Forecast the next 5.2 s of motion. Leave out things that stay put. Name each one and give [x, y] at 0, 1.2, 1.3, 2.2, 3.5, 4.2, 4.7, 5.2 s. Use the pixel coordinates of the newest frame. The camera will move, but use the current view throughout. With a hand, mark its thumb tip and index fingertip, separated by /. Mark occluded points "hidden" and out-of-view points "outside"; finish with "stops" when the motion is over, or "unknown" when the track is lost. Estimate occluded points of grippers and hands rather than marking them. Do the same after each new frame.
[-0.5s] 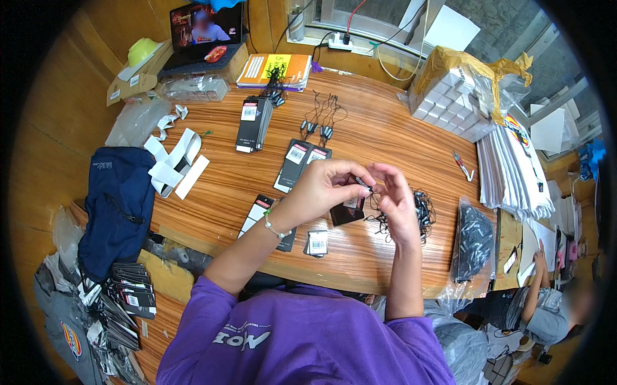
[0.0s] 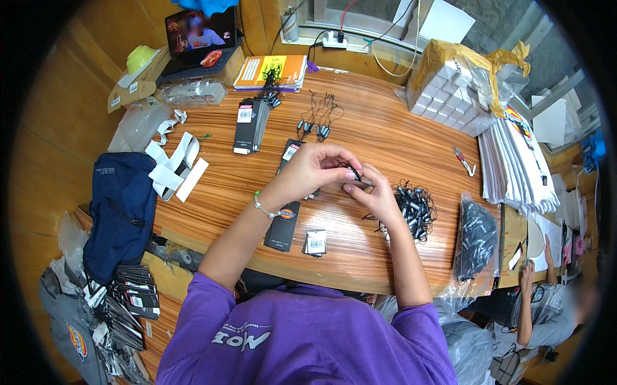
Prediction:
black hang tag set with cord: [353, 174] [347, 198] [347, 198] [349, 190] [339, 193] [294, 171] [288, 165] [288, 165]
left hand: [353, 175]/[358, 169] [335, 208]/[337, 205] [335, 209]/[337, 205] [342, 182]/[345, 175] [344, 174]/[348, 162] [294, 150]/[293, 139] [188, 381]/outside outside
right hand: [346, 190]/[350, 178] [354, 204]/[346, 183] [354, 204]/[347, 184] [358, 195]/[350, 171] [398, 112]/[387, 119] [328, 79]/[321, 84] [330, 90]/[330, 97] [332, 171]/[332, 174]

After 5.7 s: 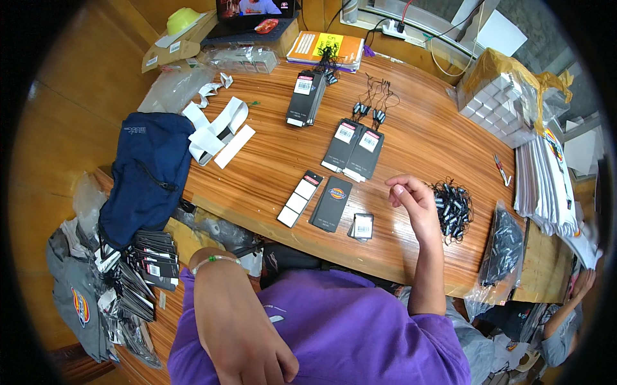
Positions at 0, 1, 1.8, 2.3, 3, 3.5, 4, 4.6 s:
black hang tag with logo: [332, 204] [332, 204] [332, 204] [328, 218] [339, 217] [344, 221] [344, 220] [352, 221]
small barcode tag: [362, 226] [362, 226] [362, 226] [367, 224] [341, 212] [348, 217] [346, 215] [353, 217]
black cord fastener: hidden hidden hidden hidden hidden [433, 212] [453, 197] [459, 200]
left hand: [225, 384]/[239, 378] [228, 141]/[221, 124] [331, 218]/[334, 186] [332, 215]/[328, 190] [334, 207]/[339, 192] [343, 211]/[347, 198] [342, 210]/[348, 196] [350, 217]/[354, 204]
right hand: [395, 187]/[387, 184] [380, 209]/[377, 205] [366, 234]/[368, 214] [367, 224]/[369, 214] [421, 203]/[420, 200] [433, 212]/[433, 207] [456, 195]/[456, 188] [461, 198]/[464, 192]

